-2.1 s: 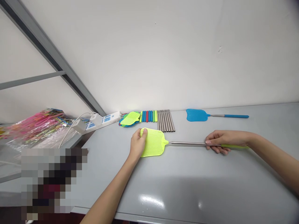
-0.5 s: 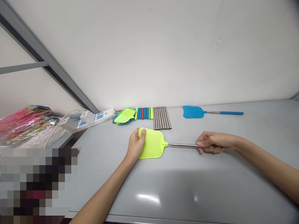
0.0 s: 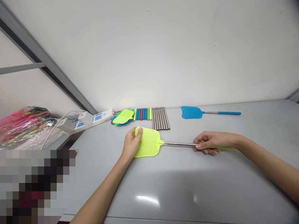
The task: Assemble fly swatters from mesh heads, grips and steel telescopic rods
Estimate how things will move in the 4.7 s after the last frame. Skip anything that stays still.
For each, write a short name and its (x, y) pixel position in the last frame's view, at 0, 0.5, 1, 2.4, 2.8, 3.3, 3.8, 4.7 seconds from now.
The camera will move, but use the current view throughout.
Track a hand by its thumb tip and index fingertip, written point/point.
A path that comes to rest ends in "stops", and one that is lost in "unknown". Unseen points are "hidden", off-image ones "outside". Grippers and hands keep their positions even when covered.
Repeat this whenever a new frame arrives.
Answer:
neon yellow fly swatter: (180, 144) (172, 138) (171, 141) (170, 153) (170, 153) (167, 145) (164, 144) (165, 147)
left hand: (142, 129)/(142, 135) (136, 128)/(135, 132) (153, 136)/(151, 133) (167, 156)/(161, 162) (167, 154)/(162, 161) (163, 148)/(159, 157) (159, 146)/(156, 154) (161, 148)/(158, 155)
right hand: (198, 148)/(201, 153) (204, 138)/(201, 140) (203, 139)/(209, 143) (195, 143)/(206, 151) (195, 142)/(204, 151) (200, 135)/(204, 141) (195, 136)/(202, 142) (193, 135)/(205, 143)

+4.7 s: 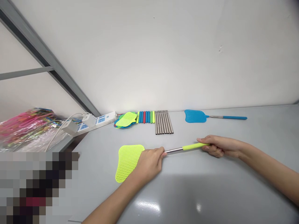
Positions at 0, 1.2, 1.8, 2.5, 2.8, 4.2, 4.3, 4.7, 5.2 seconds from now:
neon yellow fly swatter: (169, 151) (172, 155) (169, 152) (169, 156) (171, 158) (168, 156) (168, 156) (170, 155) (173, 157)
left hand: (165, 153)/(162, 160) (168, 156)/(164, 162) (172, 155)/(164, 160) (170, 158)/(163, 161) (172, 160)/(164, 164) (174, 159)/(163, 165) (173, 158)/(164, 164) (172, 157)/(168, 163) (170, 159)/(164, 167)
right hand: (198, 140)/(210, 149) (197, 150)/(205, 160) (197, 154)/(198, 157) (195, 156)/(205, 163) (195, 155)/(205, 164) (193, 157)/(197, 165) (194, 157)/(201, 165) (196, 154)/(202, 161) (201, 152)/(209, 157)

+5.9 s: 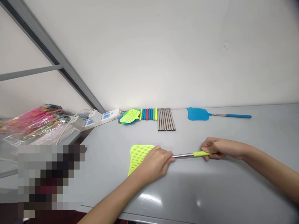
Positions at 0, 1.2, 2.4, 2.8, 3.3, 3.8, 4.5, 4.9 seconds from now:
neon yellow fly swatter: (177, 156) (175, 153) (179, 160) (179, 161) (178, 157) (176, 155) (178, 160) (179, 163)
left hand: (173, 158)/(168, 165) (174, 155)/(168, 162) (177, 161)/(171, 168) (178, 162)/(171, 169) (178, 159)/(173, 165) (177, 162)/(170, 160) (173, 165)/(167, 170) (174, 168)/(168, 173)
right hand: (204, 152)/(211, 162) (199, 154)/(203, 159) (197, 158)/(208, 169) (195, 158)/(207, 172) (200, 161)/(201, 163) (202, 150)/(206, 156) (200, 148)/(207, 154) (199, 149)/(208, 158)

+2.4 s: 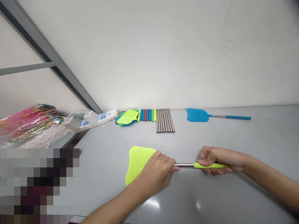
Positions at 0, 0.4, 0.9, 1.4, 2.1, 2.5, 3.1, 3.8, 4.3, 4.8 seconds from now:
neon yellow fly swatter: (178, 165) (179, 166) (178, 161) (176, 159) (178, 164) (179, 167) (180, 165) (175, 158) (176, 159) (176, 160)
left hand: (177, 166)/(170, 173) (178, 167)/(171, 174) (178, 163)/(173, 169) (177, 167)/(170, 165) (173, 170)/(166, 175) (174, 174)/(167, 179) (179, 168)/(173, 173) (172, 159)/(170, 165) (175, 161)/(172, 167) (178, 163)/(171, 168)
right hand: (198, 162)/(209, 174) (195, 162)/(208, 178) (201, 166)/(202, 168) (202, 154)/(207, 160) (201, 152)/(208, 157) (199, 152)/(208, 162) (195, 155)/(200, 166) (196, 154)/(201, 163) (194, 152)/(201, 165) (195, 158)/(196, 163)

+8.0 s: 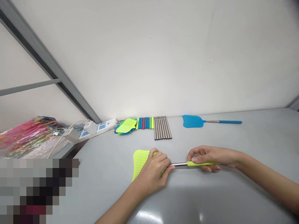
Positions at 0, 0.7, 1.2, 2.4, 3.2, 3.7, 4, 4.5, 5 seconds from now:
neon yellow fly swatter: (175, 164) (200, 126) (213, 119) (209, 120) stops
left hand: (172, 166)/(171, 173) (166, 158)/(169, 147) (166, 160)/(170, 154) (166, 160)/(169, 156) (163, 153)/(159, 141) (165, 140)/(160, 131) (170, 138)/(162, 126) (170, 137)/(166, 127) (170, 138)/(166, 129)
right hand: (194, 160)/(190, 165) (226, 113)/(222, 119) (242, 113)/(238, 116) (208, 124)/(205, 124) (188, 139)/(182, 136) (179, 138)/(175, 133) (175, 138)/(173, 126) (172, 137)/(168, 126) (175, 135)/(169, 131)

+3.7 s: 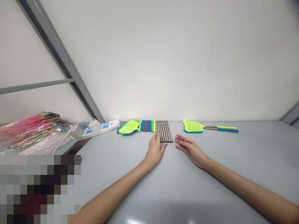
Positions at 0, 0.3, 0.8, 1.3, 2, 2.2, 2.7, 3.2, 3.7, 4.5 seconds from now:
steel telescopic rod: (170, 131) (170, 131) (170, 131) (171, 130) (175, 129) (175, 129) (177, 129) (178, 128) (179, 129) (184, 131)
left hand: (166, 143)/(162, 133) (171, 141)/(164, 129) (171, 140)/(168, 131) (171, 141)/(168, 132) (162, 134)/(159, 130) (162, 133)/(159, 130) (163, 134)/(161, 130) (162, 134)/(162, 135) (161, 134)/(162, 135) (158, 132)/(159, 125)
right hand: (180, 141)/(176, 136) (176, 141)/(174, 130) (174, 140)/(170, 129) (176, 138)/(170, 135) (181, 139)/(175, 130) (180, 138)/(176, 130) (183, 135)/(179, 129) (186, 132)/(182, 126) (186, 134)/(181, 128) (187, 134)/(183, 131)

